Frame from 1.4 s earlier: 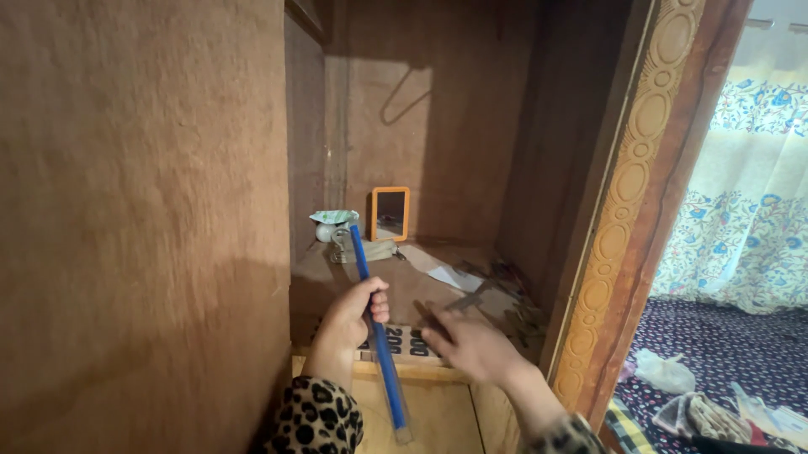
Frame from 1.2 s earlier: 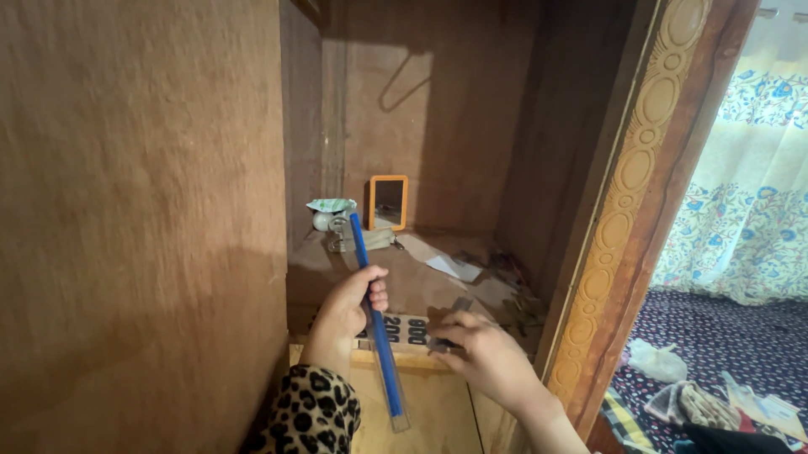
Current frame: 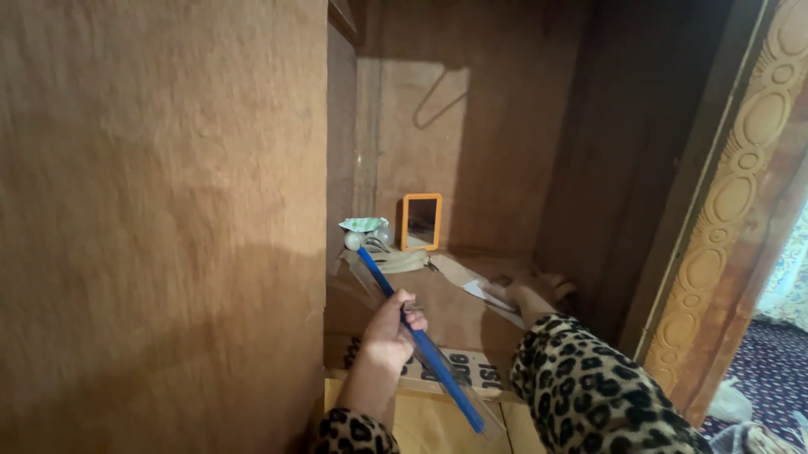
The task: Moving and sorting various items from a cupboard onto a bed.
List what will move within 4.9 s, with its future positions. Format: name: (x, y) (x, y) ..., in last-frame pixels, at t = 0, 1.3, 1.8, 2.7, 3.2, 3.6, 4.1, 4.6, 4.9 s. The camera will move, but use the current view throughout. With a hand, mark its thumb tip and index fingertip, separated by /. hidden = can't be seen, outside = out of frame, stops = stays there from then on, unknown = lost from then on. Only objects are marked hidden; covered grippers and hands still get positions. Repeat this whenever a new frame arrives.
short clear ruler: hidden hidden hidden (453, 268) (447, 307) (439, 305) (437, 299) (437, 298) (430, 298)
bunch of blue pens: hidden hidden hidden hidden hidden hidden hidden (462, 260) (468, 283)
left hand: (416, 295)/(404, 304) (423, 294)/(410, 301) (422, 291)/(411, 302) (433, 293)/(423, 292) (428, 281)/(419, 291) (424, 284)/(418, 291) (426, 286)/(401, 283) (424, 283)/(415, 292) (421, 282)/(411, 289)
right hand: (489, 279)/(519, 274) (531, 306)/(551, 304) (546, 280)/(553, 287) (469, 283)/(466, 281) (474, 278)/(490, 276) (528, 282)/(544, 286) (530, 288)/(540, 294) (491, 276)/(497, 266) (493, 296)/(510, 296)

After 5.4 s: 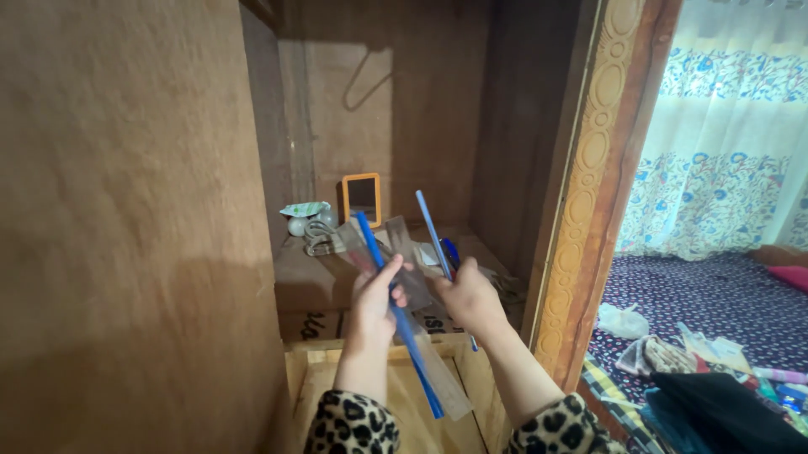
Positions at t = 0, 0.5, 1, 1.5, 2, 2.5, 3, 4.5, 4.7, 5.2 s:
blue strip with clear rulers: (398, 313) (456, 343) (772, 317) (804, 292) (774, 278) (686, 351) (679, 388) hidden hidden hidden
short clear ruler: (409, 260) (572, 282) (790, 312) outside (732, 319) (685, 339) (678, 378) hidden hidden hidden
bunch of blue pens: (443, 255) (497, 276) outside outside (785, 262) (707, 322) (697, 359) hidden hidden hidden
left hand: (402, 254)/(392, 263) (467, 280)/(458, 292) outside/(758, 263) outside/(805, 263) (782, 251)/(768, 254) (676, 331)/(672, 332) (674, 374)/(663, 375) outside outside (426, 344)/(424, 334)
right hand: (438, 279)/(458, 282) (512, 318)/(508, 299) outside/(795, 307) outside (787, 276)/(783, 276) (712, 329)/(715, 334) (705, 367)/(707, 367) outside outside (480, 353)/(470, 360)

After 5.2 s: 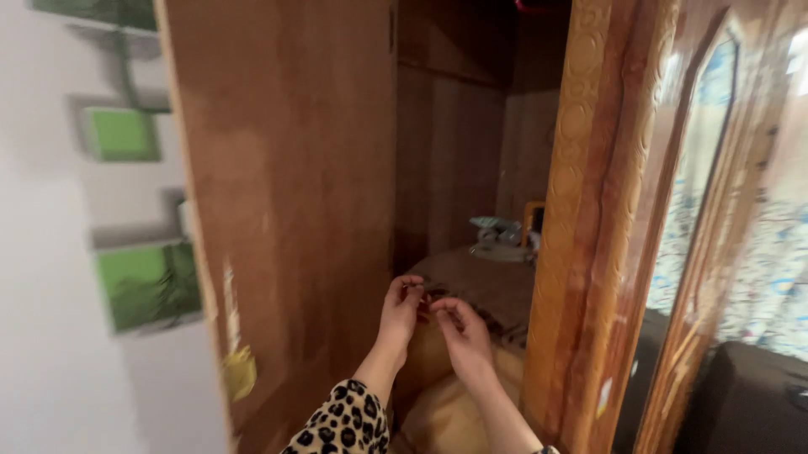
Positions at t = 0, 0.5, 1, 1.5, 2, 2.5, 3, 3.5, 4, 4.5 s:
beige bag strap: (501, 251) (501, 251) (497, 245) (477, 246) (463, 248) (463, 251) (466, 239) (473, 237) (460, 235) (455, 237)
white light bulb: hidden (478, 221) (478, 221) (478, 221) (478, 221) (481, 220) (472, 217) (459, 213) (442, 207) (439, 213)
greyish light bulb: hidden (503, 224) (503, 224) (503, 224) (514, 224) hidden hidden hidden hidden (480, 232)
green and white packet: (490, 222) (490, 222) (490, 222) (490, 222) (490, 222) (497, 215) (483, 213) (466, 209) (458, 208) (448, 208)
left hand: (415, 289)/(421, 285) (480, 242)/(483, 240) (479, 252)/(479, 242) (483, 236)/(480, 237) (469, 246)/(463, 243) (471, 254)/(457, 251) (470, 225)/(470, 234) (471, 216)/(486, 216) (459, 218)/(481, 209) (453, 218)/(474, 215)
right hand: (439, 312)/(429, 311) (487, 257)/(492, 263) (509, 257)/(525, 242) (489, 256)/(498, 254) (490, 241)/(499, 233) (487, 231)/(500, 235) (473, 230)/(498, 234) (471, 214)/(482, 234) (464, 213)/(485, 215) (538, 259)/(543, 248)

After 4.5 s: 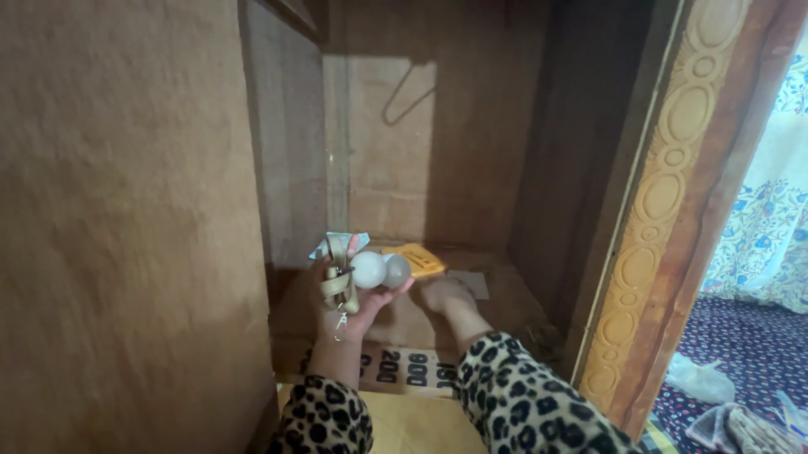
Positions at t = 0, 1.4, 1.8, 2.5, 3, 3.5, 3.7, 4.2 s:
beige bag strap: (338, 280) (347, 268) (343, 256) (349, 255) (350, 248) (340, 258) (359, 304) (365, 381)
white light bulb: (366, 269) (372, 255) (368, 244) (377, 240) (377, 237) (371, 250) (391, 296) (415, 387)
greyish light bulb: (394, 270) (391, 261) (382, 250) (391, 246) (393, 240) (390, 247) (419, 277) (433, 340)
green and white packet: (341, 245) (353, 232) (358, 228) (367, 225) (377, 226) (346, 244) (327, 255) (342, 271)
small orange-framed mirror: (418, 260) (412, 253) (430, 221) (496, 222) stops
left hand: (328, 252)/(357, 240) (330, 249)/(350, 234) (321, 234)/(345, 225) (337, 235)/(356, 224) (338, 230)/(359, 217) (328, 242)/(353, 222) (338, 281)/(368, 247) (345, 348)/(377, 308)
right hand: (415, 269)/(409, 253) (407, 266)/(427, 260) (407, 244)/(442, 232) (471, 235)/(509, 222) (461, 278)/(500, 259) (384, 329)/(401, 342) (389, 381)/(401, 331) (436, 392)/(432, 392)

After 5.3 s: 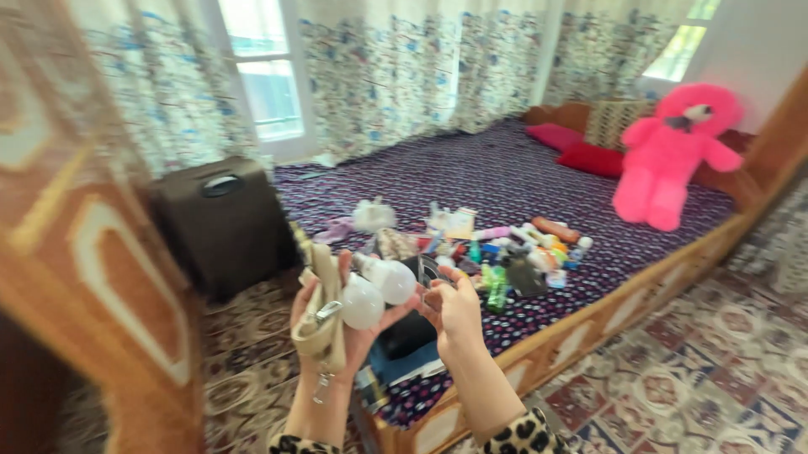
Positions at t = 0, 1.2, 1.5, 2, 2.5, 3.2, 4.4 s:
beige bag strap: (321, 315) (476, 238) (464, 231) (469, 232) (473, 223) hidden hidden
white light bulb: (360, 304) hidden hidden (472, 244) (474, 236) hidden hidden
greyish light bulb: (393, 280) hidden hidden hidden (480, 231) hidden hidden
left hand: (306, 283)/(331, 257) (472, 230)/(475, 230) (464, 220)/(466, 224) (467, 236)/(463, 242) (437, 234)/(440, 237) (462, 275)/(442, 268) outside
right hand: (435, 289)/(438, 269) (474, 225)/(469, 232) (463, 224)/(458, 231) (477, 226)/(470, 230) (490, 217)/(487, 219) (440, 283)/(436, 289) outside

